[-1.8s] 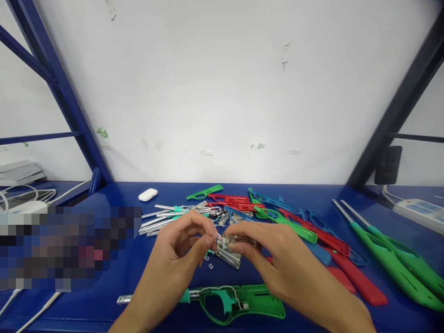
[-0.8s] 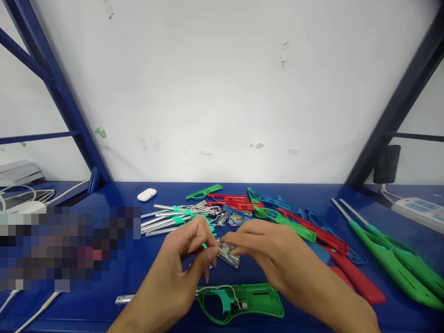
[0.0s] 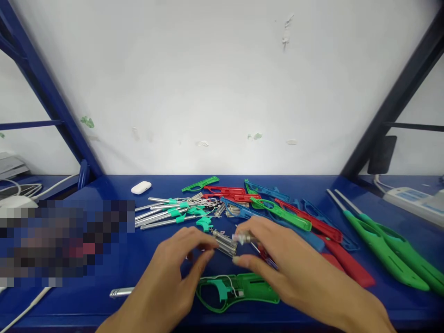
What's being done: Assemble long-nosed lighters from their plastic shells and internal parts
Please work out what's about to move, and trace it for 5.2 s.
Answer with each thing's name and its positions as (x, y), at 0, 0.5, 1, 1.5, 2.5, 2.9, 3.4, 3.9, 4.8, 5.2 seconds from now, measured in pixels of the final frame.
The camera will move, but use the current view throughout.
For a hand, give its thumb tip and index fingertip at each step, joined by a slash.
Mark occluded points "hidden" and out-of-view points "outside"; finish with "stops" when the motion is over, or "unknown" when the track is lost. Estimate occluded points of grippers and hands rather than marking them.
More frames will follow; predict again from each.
clear fuel tank: (244, 238) (243, 289) (242, 287) (247, 266) (241, 271) (241, 270) (240, 270) (235, 270) (244, 268) (248, 277)
left hand: (212, 250)/(220, 250) (212, 277)/(227, 280) (218, 273)/(230, 268) (219, 270)/(232, 270) (222, 270)/(234, 275) (223, 272)/(235, 274) (222, 272)/(234, 277) (221, 274)/(234, 278) (220, 269)/(231, 273) (220, 282)/(235, 273)
right hand: (241, 256)/(235, 247) (247, 275)/(236, 281) (249, 271)/(230, 274) (247, 272)/(239, 265) (242, 262)/(244, 282) (241, 261)/(246, 283) (241, 262)/(242, 281) (239, 266)/(240, 283) (238, 276)/(233, 259) (248, 279)/(243, 279)

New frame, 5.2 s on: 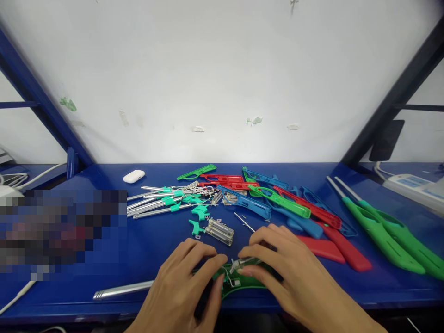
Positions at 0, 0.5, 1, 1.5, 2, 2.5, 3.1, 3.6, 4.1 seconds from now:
green lighter body with metal nozzle: (223, 279) (219, 278) (220, 277) (219, 278) (215, 282) (214, 282) (215, 281) (216, 274) (210, 281)
green cover shell: (281, 201) (281, 201) (281, 201) (281, 201) (281, 201) (281, 201) (281, 201) (279, 193) (236, 267)
left hand: (215, 270)/(230, 262) (220, 277)/(235, 275) (219, 276)/(231, 282) (210, 276)/(224, 258) (197, 278)/(210, 266) (195, 275)/(208, 272) (194, 272)/(206, 272) (197, 272)/(207, 257) (189, 279)/(198, 251)
right hand: (244, 267)/(239, 266) (252, 271)/(237, 271) (250, 273)/(238, 269) (254, 214)/(247, 197) (227, 289)/(216, 274) (227, 287)/(216, 278) (241, 267)/(230, 253) (284, 197)/(280, 190) (259, 253)/(243, 245)

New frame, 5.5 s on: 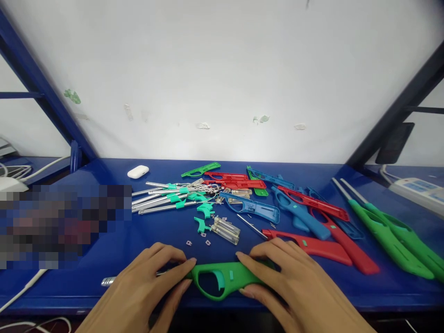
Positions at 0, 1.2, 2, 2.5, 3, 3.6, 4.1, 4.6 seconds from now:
green lighter body with metal nozzle: (214, 282) (214, 282) (216, 279) (217, 280) (207, 278) (204, 275) (197, 274) (198, 274)
green cover shell: (230, 277) (233, 279) (235, 279) (236, 281) (220, 288) hidden hidden hidden
left hand: (190, 279)/(199, 262) (181, 279)/(193, 268) (181, 286)/(197, 261) (178, 281)/(197, 264) (186, 287)/(202, 278) (197, 289)/(219, 266) (203, 294)/(211, 263) (202, 292)/(210, 261)
right hand: (249, 284)/(236, 260) (258, 288)/(248, 259) (249, 286)/(243, 263) unknown

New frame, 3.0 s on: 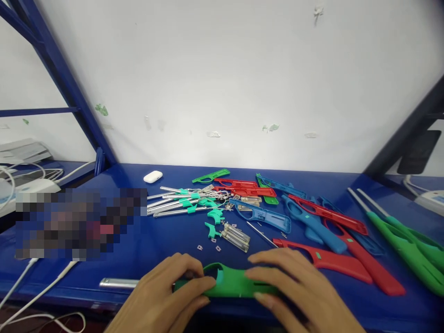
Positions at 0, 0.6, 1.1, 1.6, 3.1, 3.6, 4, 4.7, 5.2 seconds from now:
green lighter body with metal nozzle: (219, 281) (216, 279) (209, 277) stops
left hand: (199, 289)/(214, 281) (208, 292)/(230, 271) (214, 298)/(222, 268) (213, 296)/(221, 266) (215, 288)/(221, 267) (212, 288)/(220, 266) stops
right hand: (265, 284)/(251, 274) (286, 230)/(283, 234) (287, 222)/(286, 231) (286, 229)/(280, 230) (254, 259)/(250, 267) (260, 278)/(249, 270) (259, 282)/(246, 267) (258, 276)/(246, 266) (261, 277)/(247, 268)

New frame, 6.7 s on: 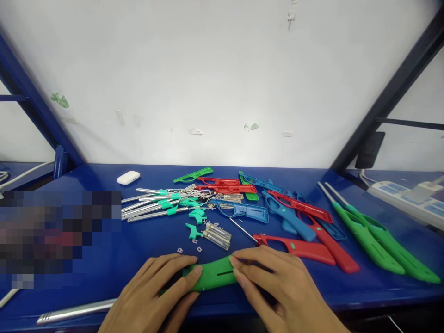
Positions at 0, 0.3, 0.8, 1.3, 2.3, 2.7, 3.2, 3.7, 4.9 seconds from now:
small screwdriver with clear purple handle: (248, 233) (248, 233) (268, 242) (272, 246) (243, 241) (243, 236) (242, 240) (242, 238) (243, 243)
right hand: (243, 272)/(230, 272) (266, 261)/(251, 251) (286, 258)/(284, 255) (294, 233)/(288, 230) (248, 233)/(229, 228) (234, 235)/(236, 224) (245, 234)/(224, 222) (239, 234)/(227, 220) (239, 244)/(225, 224)

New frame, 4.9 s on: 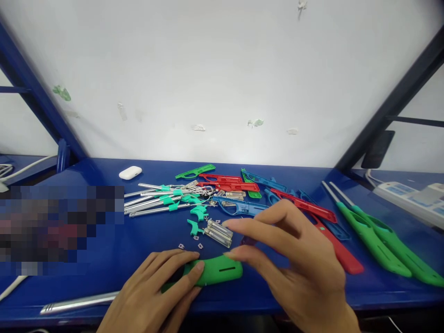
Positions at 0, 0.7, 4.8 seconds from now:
green lighter body with metal nozzle: (191, 276) (192, 276) (375, 235)
small screwdriver with clear purple handle: (247, 240) (249, 240) (261, 248)
left hand: (190, 283)/(204, 268) (191, 285)/(205, 267) (175, 274)/(186, 240)
right hand: (243, 241)/(229, 221) (248, 239)/(230, 222) (287, 225)/(277, 218)

